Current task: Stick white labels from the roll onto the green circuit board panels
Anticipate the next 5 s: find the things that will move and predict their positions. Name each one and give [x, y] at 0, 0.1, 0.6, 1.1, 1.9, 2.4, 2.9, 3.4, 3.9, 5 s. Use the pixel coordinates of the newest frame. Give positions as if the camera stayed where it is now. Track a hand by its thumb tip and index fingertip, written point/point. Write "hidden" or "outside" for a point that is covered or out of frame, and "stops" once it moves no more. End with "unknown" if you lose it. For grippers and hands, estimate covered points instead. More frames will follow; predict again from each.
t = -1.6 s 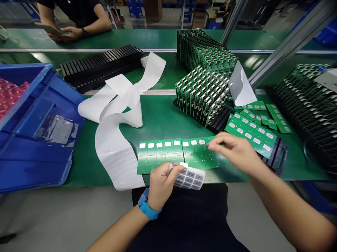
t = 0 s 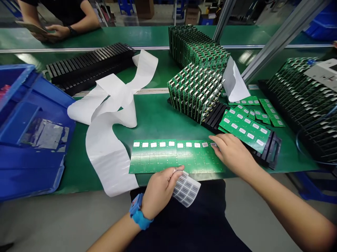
white label strip with trailing backing paper: [186, 190] [189, 184] [192, 192] [192, 189] [191, 181] [186, 182] [188, 181] [188, 189] [188, 183] [180, 189]
left hand: [180, 171]/[184, 178] [179, 168]/[181, 181] [184, 171]/[186, 180] [184, 171]/[185, 180] [179, 164]/[179, 179] [179, 170]/[183, 170] [179, 170]/[181, 174] [184, 176]/[188, 175] [178, 170]/[183, 181] [170, 174]/[167, 190]
right hand: [216, 146]/[210, 139] [211, 151]/[208, 143] [220, 156]/[221, 161] [221, 158]/[223, 157] [213, 166]/[208, 160] [191, 175]/[189, 180] [210, 155]/[211, 162] [202, 159]/[206, 165] [195, 158]/[186, 147] [176, 174]/[176, 163]

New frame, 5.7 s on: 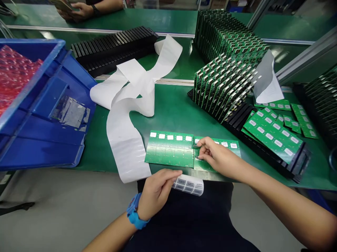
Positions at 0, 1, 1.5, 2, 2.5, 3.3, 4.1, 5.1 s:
white label strip with trailing backing paper: [188, 185] [169, 178] [173, 184] [172, 184] [170, 188] [161, 184] [161, 180] [160, 178]
left hand: [173, 178]/[183, 172] [166, 172]/[159, 157] [166, 173]/[169, 174] [166, 170]/[165, 177] [170, 185]/[170, 181] [146, 173]/[149, 179] [148, 169]/[153, 176] [152, 172]/[158, 167]
right hand: [201, 154]/[198, 148] [192, 156]/[192, 145] [177, 175]/[173, 180] [186, 172]/[186, 179] [181, 166]/[184, 154] [174, 149]/[175, 151] [160, 162]/[154, 158] [165, 165]/[167, 160]

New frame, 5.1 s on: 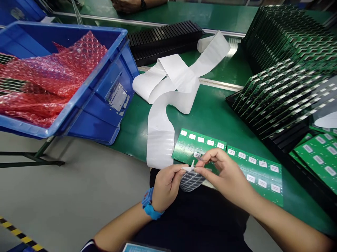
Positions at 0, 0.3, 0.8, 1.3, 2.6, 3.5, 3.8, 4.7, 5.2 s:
white label strip with trailing backing paper: [191, 179] [189, 177] [177, 180] [176, 180] [191, 183] [216, 181] [207, 182] [187, 179] [189, 176]
green circuit board panel: [199, 148] [199, 148] [199, 148] [199, 148] [246, 168] outside stops
green circuit board panel: [254, 174] [254, 174] [254, 174] [254, 174] [246, 172] hidden hidden hidden hidden
left hand: [182, 170]/[189, 167] [174, 169]/[177, 172] [165, 174]/[168, 167] [171, 178]/[167, 165] [186, 178]/[181, 165] [213, 173]/[213, 168] [202, 167]/[199, 174] [187, 165]/[189, 164] [186, 162]/[189, 159]
right hand: [198, 168]/[203, 164] [200, 157]/[209, 152] [190, 151]/[195, 145] [181, 144]/[182, 150] [253, 190]/[261, 177] [223, 178]/[220, 178] [214, 177]/[209, 169] [184, 134]/[184, 136] [192, 135]/[190, 127]

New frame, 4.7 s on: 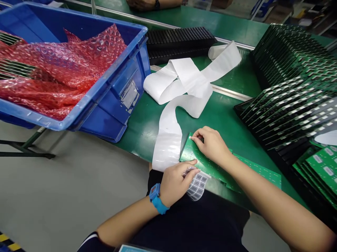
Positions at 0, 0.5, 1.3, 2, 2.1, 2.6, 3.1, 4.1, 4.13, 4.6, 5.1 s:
white label strip with trailing backing paper: [196, 184] [199, 181] [203, 184] [206, 186] [205, 186] [209, 185] [212, 186] [216, 192] [217, 192] [226, 190] [233, 197]
left hand: [196, 170]/[199, 169] [196, 167]/[198, 164] [192, 165]/[192, 179] [199, 170]/[199, 180] [199, 170]/[200, 180] [197, 167]/[200, 176] [206, 170]/[209, 172] [215, 178]/[218, 178] [215, 176]/[218, 177] [216, 173]/[223, 171] [224, 181]/[234, 167]
right hand: [193, 138]/[194, 140] [202, 140]/[200, 131] [212, 149]/[211, 153] [223, 143]/[221, 134] [223, 147]/[220, 138] [222, 165]/[220, 158] [219, 181]/[213, 179] [244, 155]/[244, 148] [244, 156]/[243, 149] [242, 161]/[238, 158] [235, 179]/[232, 178]

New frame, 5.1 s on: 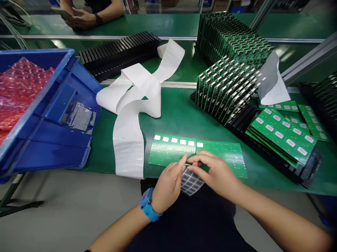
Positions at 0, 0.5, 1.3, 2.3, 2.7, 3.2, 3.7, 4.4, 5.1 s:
white label strip with trailing backing paper: [191, 181] [198, 190] [200, 198] [202, 183] [203, 177] [209, 175] [210, 187] stops
left hand: [183, 170]/[189, 154] [190, 169]/[188, 180] [202, 178]/[200, 185] [196, 170]/[198, 169] [196, 167]/[197, 168] [202, 166]/[198, 172] [209, 177]/[209, 178] [209, 176]/[208, 177] [207, 173]/[208, 175]
right hand: [191, 165]/[188, 164] [209, 143]/[210, 147] [219, 144]/[214, 138] [207, 171]/[204, 177] [213, 174]/[211, 172] [230, 154]/[231, 156] [230, 144]/[227, 136] [243, 147]/[243, 148] [240, 148]/[242, 142]

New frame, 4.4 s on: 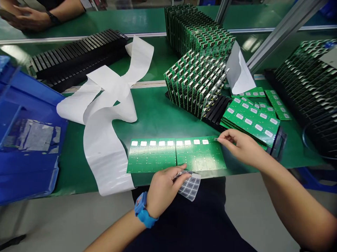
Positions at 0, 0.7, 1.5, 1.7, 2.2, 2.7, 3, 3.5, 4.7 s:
left hand: [188, 174]/[189, 175] [186, 172]/[188, 173] [186, 172]/[184, 184] [185, 171]/[185, 182] [186, 170]/[185, 180] [175, 168]/[181, 172] [180, 171]/[184, 172] [179, 170]/[183, 169] [179, 176]/[186, 176]
right hand: [218, 139]/[219, 140] [216, 141]/[218, 134] [221, 155]/[225, 160] [220, 156]/[223, 159] [211, 156]/[207, 153] [193, 182]/[194, 179] [191, 176]/[191, 181] [197, 171]/[191, 171] [196, 157]/[186, 152]

